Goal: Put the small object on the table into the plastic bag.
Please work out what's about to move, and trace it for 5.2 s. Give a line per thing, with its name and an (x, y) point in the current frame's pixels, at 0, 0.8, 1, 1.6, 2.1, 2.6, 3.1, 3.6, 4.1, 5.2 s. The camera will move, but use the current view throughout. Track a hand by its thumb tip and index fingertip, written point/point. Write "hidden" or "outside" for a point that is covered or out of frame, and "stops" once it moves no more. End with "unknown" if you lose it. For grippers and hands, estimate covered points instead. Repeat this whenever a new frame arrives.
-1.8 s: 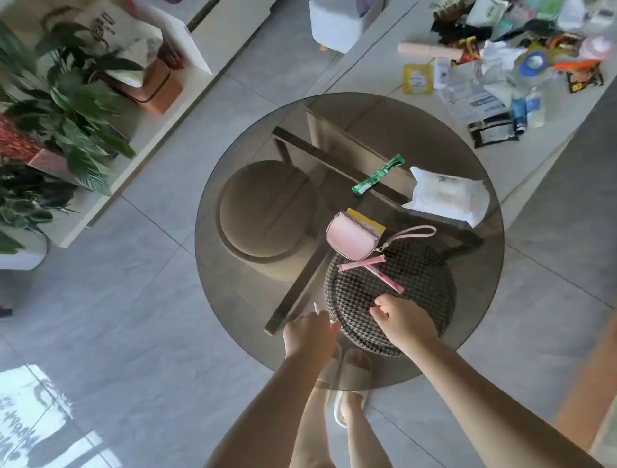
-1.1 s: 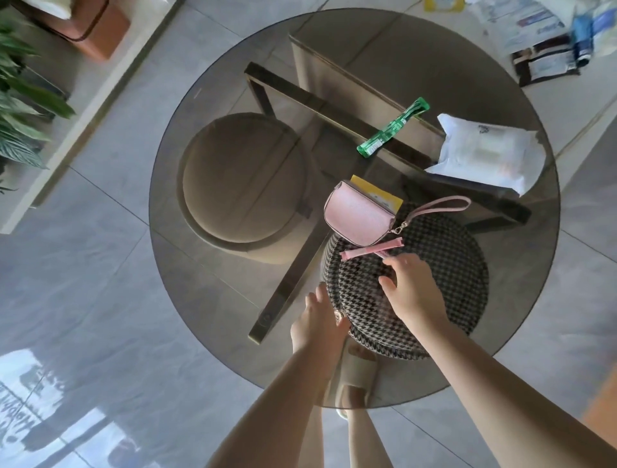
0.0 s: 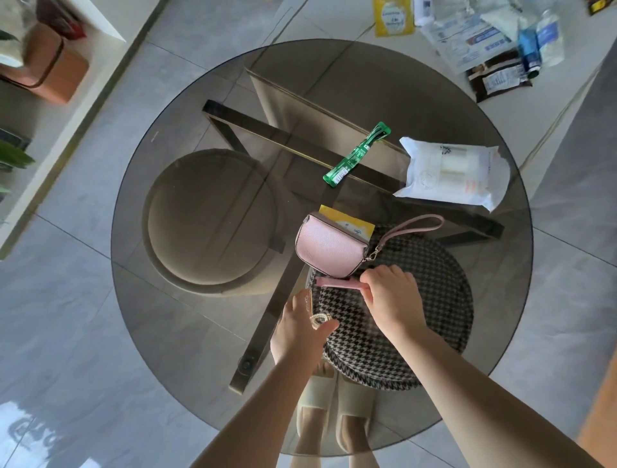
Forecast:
gold hair claw clip: (318, 317) (318, 310) (320, 312) (328, 246) (346, 252) (401, 284) outside hidden hidden outside
pink stick sachets: (349, 285) (364, 288) (381, 265) (360, 192) (345, 195) (408, 181) outside outside outside outside
green stick snack packet: (357, 154) (357, 154) (357, 154) (357, 154) (360, 181) (428, 219) outside hidden hidden hidden
left hand: (335, 315)/(308, 287) (338, 310)/(309, 288) (342, 308)/(310, 288) (316, 241)/(311, 226) (329, 247)/(324, 231) (382, 238)/(378, 233) outside unknown
right hand: (365, 292)/(366, 290) (379, 313)/(385, 305) (390, 281)/(394, 285) (375, 178)/(369, 169) (381, 174)/(364, 170) (422, 214)/(411, 218) outside unknown

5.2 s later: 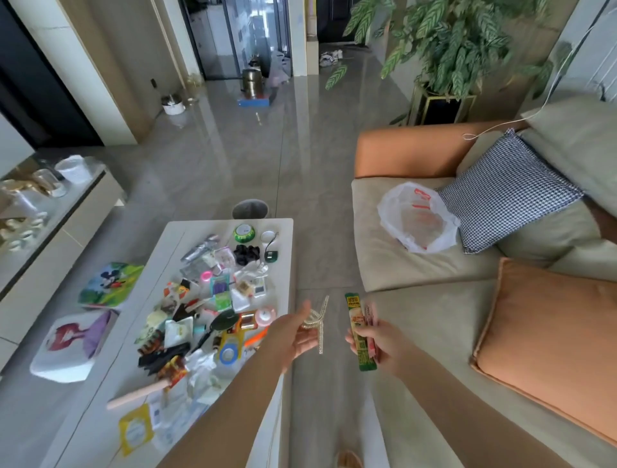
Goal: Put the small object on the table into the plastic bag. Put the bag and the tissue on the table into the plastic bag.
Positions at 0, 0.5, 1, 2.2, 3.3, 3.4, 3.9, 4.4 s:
gold hair claw clip: (317, 322) (320, 268) (339, 229) (403, 212) (407, 232) stops
pink stick sachets: (371, 326) (369, 271) (378, 239) (418, 224) (414, 235) stops
green stick snack packet: (360, 331) (358, 272) (368, 237) (409, 218) (412, 233) stops
left hand: (311, 304)/(312, 318) (317, 248)/(317, 258) (336, 206)/(336, 215) (406, 190)/(400, 197) (410, 212)/(410, 215) (413, 208)/(413, 212) (432, 196)/(432, 203) (429, 244)/(430, 252)
right hand: (351, 334)/(349, 327) (351, 271)/(350, 269) (361, 234)/(364, 235) (408, 211)/(408, 212) (421, 220)/(425, 221) (423, 215)/(423, 218) (427, 211)/(431, 214) (424, 263)/(429, 269)

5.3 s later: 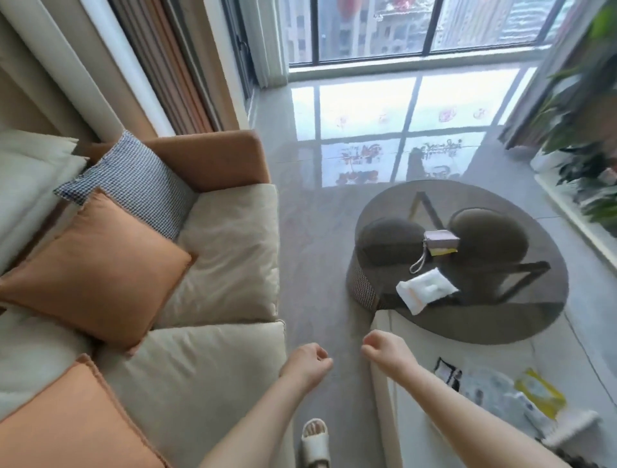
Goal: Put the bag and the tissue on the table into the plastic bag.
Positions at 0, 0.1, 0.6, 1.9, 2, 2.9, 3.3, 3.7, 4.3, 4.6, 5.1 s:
pink wristlet coin purse: (441, 239) (441, 239) (441, 239) (441, 239) (441, 239) (438, 239) (434, 235) (444, 230) (426, 239) (422, 243) (450, 244)
yellow sachet: (443, 251) (443, 251) (443, 251) (443, 251) (443, 251) (444, 250) (445, 245) (450, 239) (423, 248) (417, 253) (439, 251)
large white tissue pack: (425, 290) (425, 290) (425, 290) (425, 290) (425, 290) (425, 290) (425, 290) (425, 290) (425, 289) (422, 290) (446, 293)
left hand: (331, 358)/(328, 358) (339, 340)/(336, 341) (387, 277)/(381, 282) (435, 225)/(431, 229) (437, 226)/(435, 228) (438, 241)/(432, 231) (436, 232)/(430, 231) (443, 228)/(444, 231) (425, 247)/(422, 245) (420, 251)/(417, 250) (443, 248)/(442, 248)
right hand: (363, 345)/(361, 345) (371, 332)/(370, 333) (418, 284)/(417, 289) (442, 233)/(445, 240) (442, 237)/(447, 244) (445, 251)/(446, 252) (452, 247)/(451, 247) (461, 246)/(461, 244) (428, 282)/(445, 299) (423, 280)/(427, 297) (454, 282)/(451, 301)

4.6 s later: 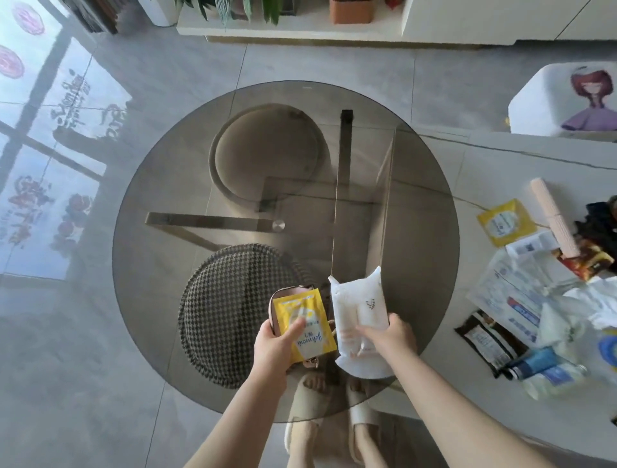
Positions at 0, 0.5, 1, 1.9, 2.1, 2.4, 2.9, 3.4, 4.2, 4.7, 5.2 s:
pink wristlet coin purse: (282, 302) (342, 296) outside hidden hidden hidden hidden hidden outside outside outside
yellow sachet: (305, 325) (361, 341) outside hidden hidden hidden hidden hidden outside outside outside
large white tissue pack: (361, 323) (451, 358) outside hidden hidden hidden hidden hidden outside outside outside
left hand: (304, 319)/(296, 319) (359, 328)/(351, 324) outside unknown
right hand: (354, 325)/(377, 323) (456, 355)/(468, 354) outside unknown

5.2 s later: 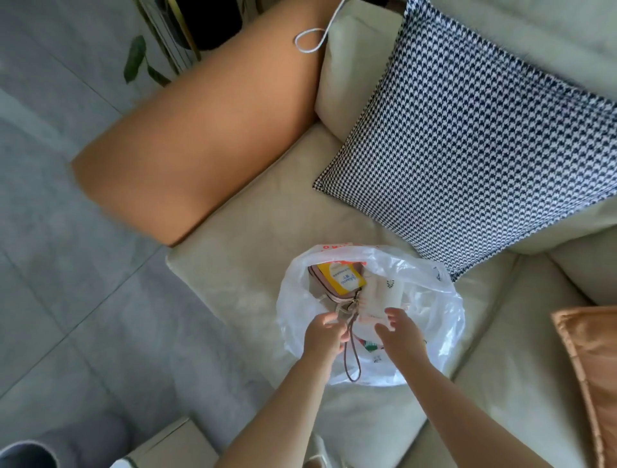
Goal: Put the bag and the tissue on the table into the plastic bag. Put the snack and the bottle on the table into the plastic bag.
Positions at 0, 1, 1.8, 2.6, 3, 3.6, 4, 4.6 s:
left hand: (343, 325)/(337, 315) outside outside outside outside outside outside outside
right hand: (378, 325)/(384, 309) outside outside outside outside outside outside outside

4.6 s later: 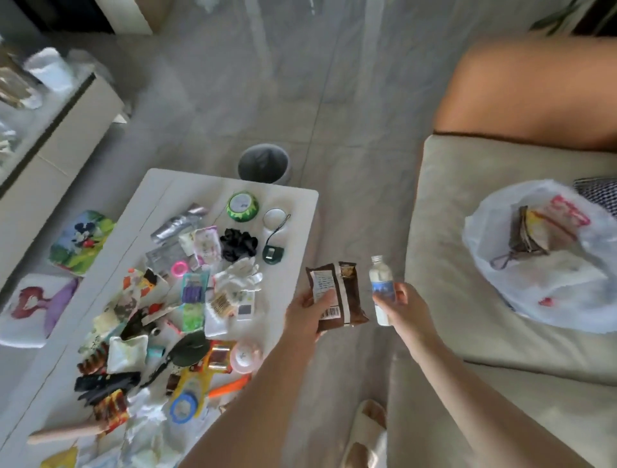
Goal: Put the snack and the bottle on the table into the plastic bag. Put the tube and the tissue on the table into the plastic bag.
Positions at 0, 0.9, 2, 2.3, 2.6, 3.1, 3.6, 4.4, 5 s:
brown snack packet: (336, 296) (522, 247) (527, 231) (527, 231) (527, 231) (527, 231) hidden hidden hidden
small white bottle with blue label: (383, 290) (563, 281) (556, 260) (556, 260) (556, 260) (556, 260) hidden hidden hidden
left hand: (336, 296)/(332, 290) (526, 238)/(520, 242) (524, 246)/(517, 242) (547, 244)/(539, 241) (499, 257)/(487, 259) (236, 368)/(245, 354) outside outside outside
right hand: (372, 293)/(379, 291) (565, 268)/(565, 282) (553, 263)/(556, 257) (575, 259)/(571, 251) (522, 256)/(509, 248) (282, 341)/(286, 325) outside (160, 463)/(171, 447) (166, 450)/(174, 439)

